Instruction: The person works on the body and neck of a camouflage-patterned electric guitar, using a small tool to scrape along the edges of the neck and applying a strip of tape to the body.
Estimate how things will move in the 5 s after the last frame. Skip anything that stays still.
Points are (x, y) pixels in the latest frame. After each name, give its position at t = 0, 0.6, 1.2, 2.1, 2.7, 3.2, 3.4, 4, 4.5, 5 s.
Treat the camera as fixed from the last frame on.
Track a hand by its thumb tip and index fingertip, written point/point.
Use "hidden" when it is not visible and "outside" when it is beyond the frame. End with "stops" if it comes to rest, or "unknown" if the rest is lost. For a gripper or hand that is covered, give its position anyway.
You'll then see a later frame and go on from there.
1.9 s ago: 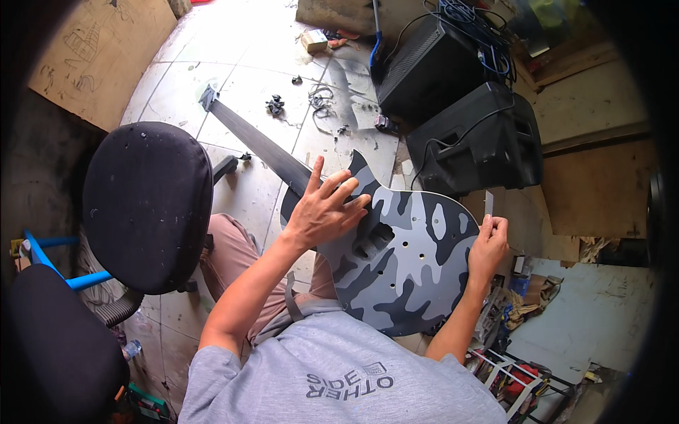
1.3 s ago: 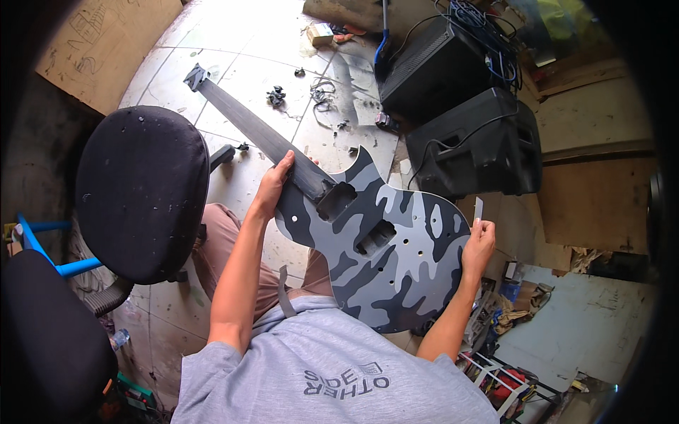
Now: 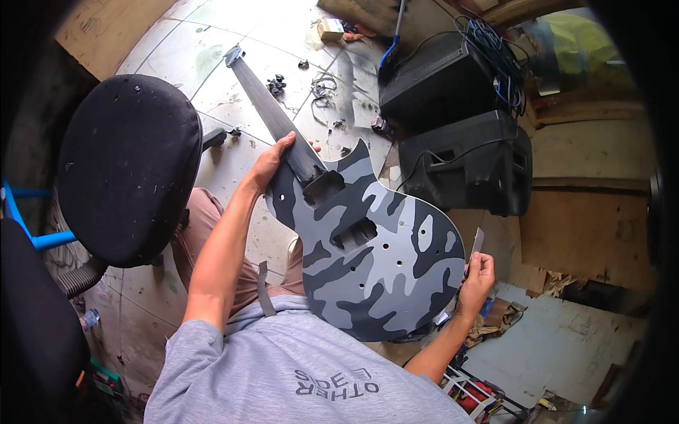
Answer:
small metal scraper blade: (478, 241) (481, 234) (477, 234) (473, 235) (475, 235) (473, 235) (474, 236) (468, 235) (478, 227) (383, 165)
left hand: (293, 133)/(312, 143) (292, 134)/(310, 147) (295, 132)/(307, 147) (298, 128)/(305, 149) (298, 130)/(305, 149) (299, 131)/(305, 148) (300, 129)/(305, 150) (299, 127)/(304, 146) stops
right hand: (478, 253)/(472, 260) (481, 247)/(477, 255) (478, 246)/(473, 255) (473, 246)/(467, 256) (475, 247)/(470, 257) (474, 246)/(469, 257) (474, 246)/(470, 257) (469, 247)/(463, 256) (474, 237)/(469, 243) (395, 175)/(396, 174)

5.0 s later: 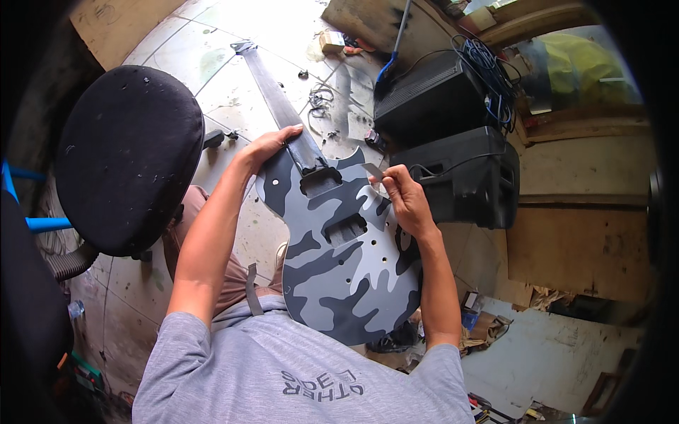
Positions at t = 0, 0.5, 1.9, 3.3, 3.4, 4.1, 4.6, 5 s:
small metal scraper blade: (373, 171) (365, 175) (429, 198) (429, 193) (430, 196) (427, 197) (432, 197) (438, 237)
left hand: (299, 128)/(302, 141) (300, 127)/(303, 140) (283, 208)/(262, 169) (250, 169)/(241, 148) (237, 157)/(225, 144) (285, 281)/(285, 281) (280, 100)/(290, 114) (298, 100)/(307, 113)
right hand: (384, 180)/(385, 179) (376, 181)/(378, 179) (432, 207)/(428, 214) (432, 206)/(429, 214) (432, 205)/(429, 213) (430, 207)/(426, 215) (432, 207)/(427, 212) (437, 245)/(430, 248)

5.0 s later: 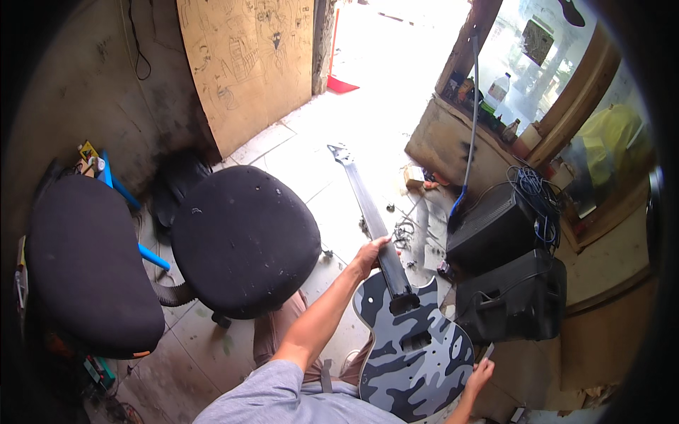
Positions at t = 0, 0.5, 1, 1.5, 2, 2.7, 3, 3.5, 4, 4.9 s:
camouflage electric guitar: (411, 325) (423, 325) (393, 255) (290, 236) (284, 248) (268, 245) (267, 246) (312, 256) stops
small metal scraper blade: (489, 351) (493, 354) (460, 323) (508, 355) (542, 377) (535, 285) (539, 289) hidden hidden hidden
left hand: (389, 235)/(394, 245) (399, 215)/(411, 231) (416, 10)/(429, 66) (463, 250)/(401, 260) (375, 295)/(334, 293) (350, 296)/(323, 272) (350, 300)/(322, 274) (345, 299)/(321, 274) (344, 299)/(323, 273) (350, 300)/(325, 273)
right hand: (487, 358)/(481, 361) (490, 361)/(483, 365) (452, 335)/(447, 333) (484, 359)/(476, 357) (533, 385)/(530, 382) (534, 286)/(533, 294) (537, 295)/(539, 298) (471, 334)/(472, 328) (467, 340)/(467, 334) (462, 343)/(469, 335)

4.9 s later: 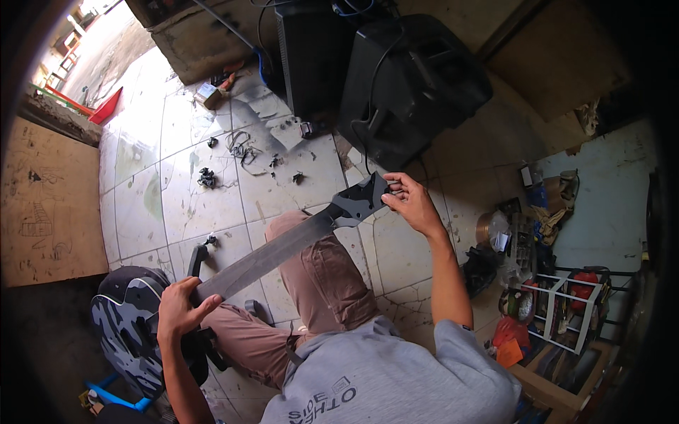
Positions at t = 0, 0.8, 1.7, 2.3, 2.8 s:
camouflage electric guitar: (155, 320) (155, 323) (155, 321) (146, 340) (146, 340)
left hand: (221, 299)/(191, 298) (220, 298)/(192, 296) (224, 295)/(208, 281) (275, 338)/(274, 338) (278, 341)/(277, 339)
right hand: (384, 196)/(386, 179) (381, 187)/(380, 179) (438, 117)/(436, 121) (429, 63)/(433, 65) unknown

